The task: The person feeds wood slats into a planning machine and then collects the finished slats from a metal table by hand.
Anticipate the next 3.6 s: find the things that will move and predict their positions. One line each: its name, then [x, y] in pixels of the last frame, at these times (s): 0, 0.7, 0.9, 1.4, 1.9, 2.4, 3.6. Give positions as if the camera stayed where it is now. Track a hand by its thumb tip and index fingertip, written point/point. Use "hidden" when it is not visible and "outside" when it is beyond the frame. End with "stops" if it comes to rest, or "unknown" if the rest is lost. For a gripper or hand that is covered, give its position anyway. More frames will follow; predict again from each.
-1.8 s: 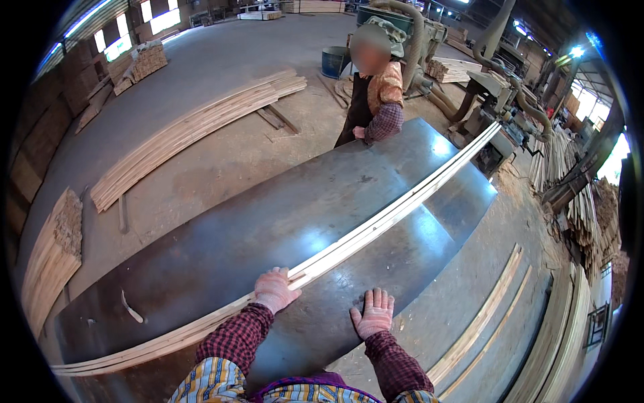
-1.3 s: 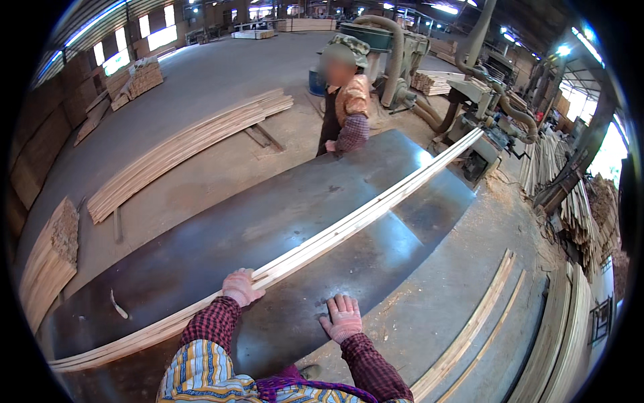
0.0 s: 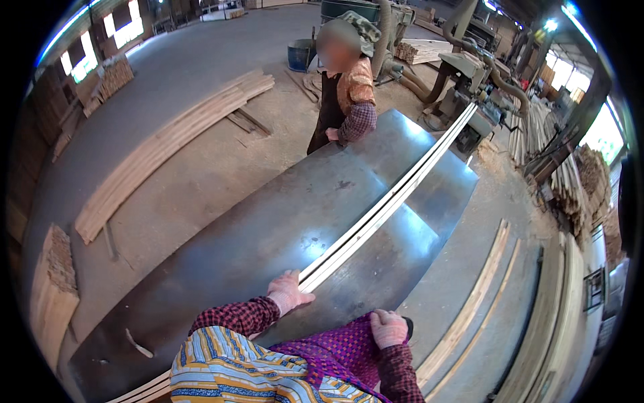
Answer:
bundle of long pale wood slats: [324, 267] [355, 239] [357, 236] [353, 264] [371, 250] [370, 252] [362, 258]
left hand: [313, 297]/[296, 274] [351, 264]/[338, 247] [350, 266]/[336, 245] [336, 294]/[327, 275] [359, 275]/[349, 258] [366, 270]/[351, 254] [316, 245]/[313, 235]
right hand: [372, 313]/[376, 313] [340, 308]/[344, 305] [340, 309]/[344, 306] [340, 310]/[344, 306] [339, 310]/[343, 308] [344, 310]/[347, 305] [344, 312]/[350, 307]

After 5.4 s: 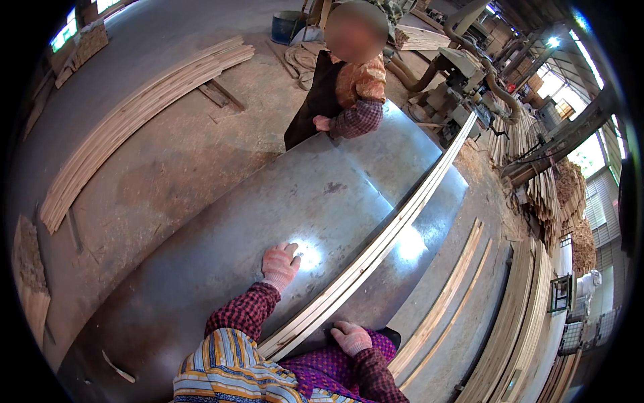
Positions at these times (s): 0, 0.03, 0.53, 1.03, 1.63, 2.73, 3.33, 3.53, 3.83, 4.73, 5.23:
left hand: [299, 258]/[295, 248] [299, 258]/[295, 248] [299, 258]/[295, 247] [300, 256]/[296, 245] [300, 258]/[295, 247] [300, 256]/[296, 246] [301, 257]/[296, 247] [300, 256]/[296, 246] [300, 257]/[297, 246] [350, 293]/[335, 267] [353, 291]/[340, 272]
right hand: [332, 331]/[336, 323] [332, 331]/[336, 323] [334, 332]/[338, 325] [333, 331]/[336, 323] [334, 333]/[338, 326] [333, 331]/[337, 323] [334, 333]/[338, 325] [333, 332]/[336, 325] [332, 331]/[336, 325] [334, 327]/[335, 321] [356, 315]/[353, 309]

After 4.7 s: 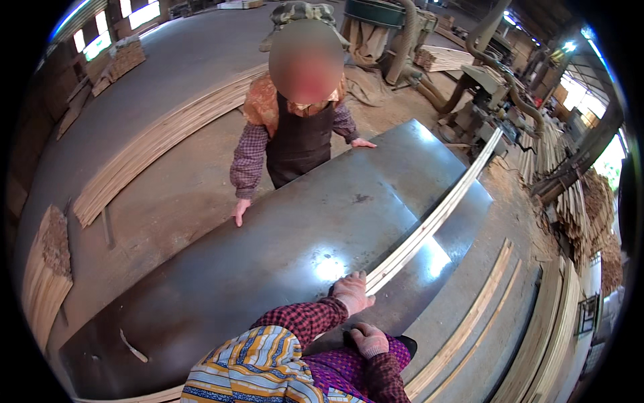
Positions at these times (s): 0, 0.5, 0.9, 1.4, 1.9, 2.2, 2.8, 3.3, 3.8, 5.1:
right hand: [353, 330]/[355, 325] [375, 318]/[373, 312] [495, 376]/[497, 366] outside/[489, 399] [501, 385]/[494, 379] [433, 309]/[430, 301] [356, 332]/[358, 325] stops

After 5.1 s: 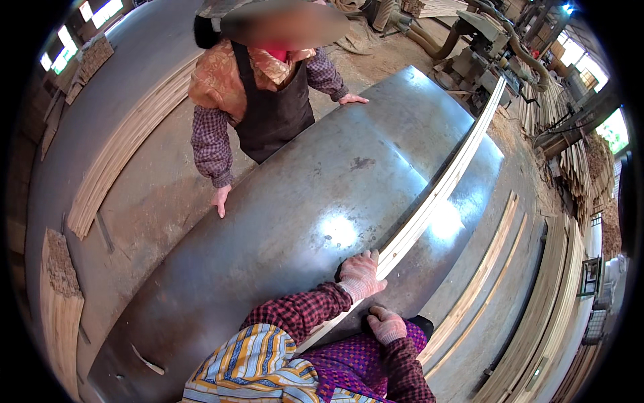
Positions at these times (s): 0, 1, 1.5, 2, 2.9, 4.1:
right hand: [369, 318]/[373, 308] [369, 318]/[371, 308] [369, 315]/[369, 307] [368, 316]/[369, 308] [367, 316]/[370, 307] [381, 378]/[380, 342]

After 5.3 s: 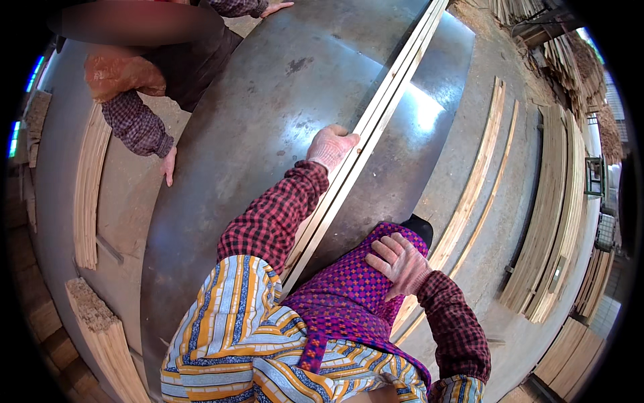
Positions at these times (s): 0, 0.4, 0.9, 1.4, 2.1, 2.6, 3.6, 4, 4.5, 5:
bundle of long pale wood slats: [357, 151] [358, 149] [352, 158] [347, 176] stops
left hand: [356, 138]/[344, 136] [354, 142]/[348, 138] [334, 173]/[327, 163] [344, 209]/[323, 178] stops

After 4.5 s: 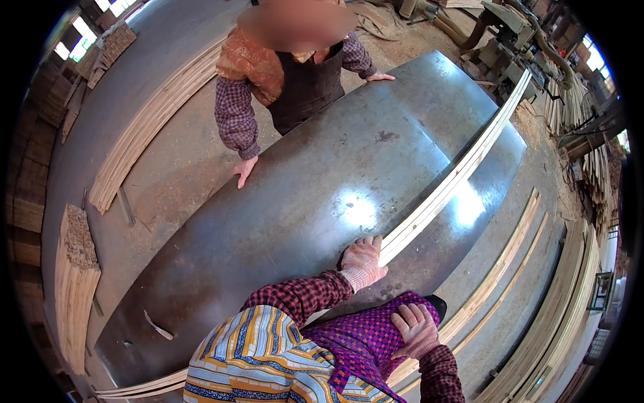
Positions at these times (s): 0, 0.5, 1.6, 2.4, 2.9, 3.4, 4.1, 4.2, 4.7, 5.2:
bundle of long pale wood slats: [394, 243] [394, 242] [396, 235] [401, 230] [398, 229] [396, 229] [401, 235] [403, 235] [386, 232] [386, 233]
left hand: [383, 267]/[375, 240] [382, 266]/[374, 239] [383, 262]/[372, 237] [389, 257]/[375, 237] [387, 255]/[373, 237] [384, 256]/[372, 238] [385, 265]/[376, 241] [386, 266]/[376, 243] [370, 265]/[359, 240] [373, 262]/[361, 238]
right hand: [393, 357]/[393, 315] [394, 356]/[393, 314] [391, 352]/[392, 310] [389, 351]/[391, 310] [385, 350]/[388, 309] [379, 352]/[381, 311] [382, 355]/[385, 312] [381, 350]/[387, 312] [382, 310]/[394, 295] [384, 307]/[394, 293]

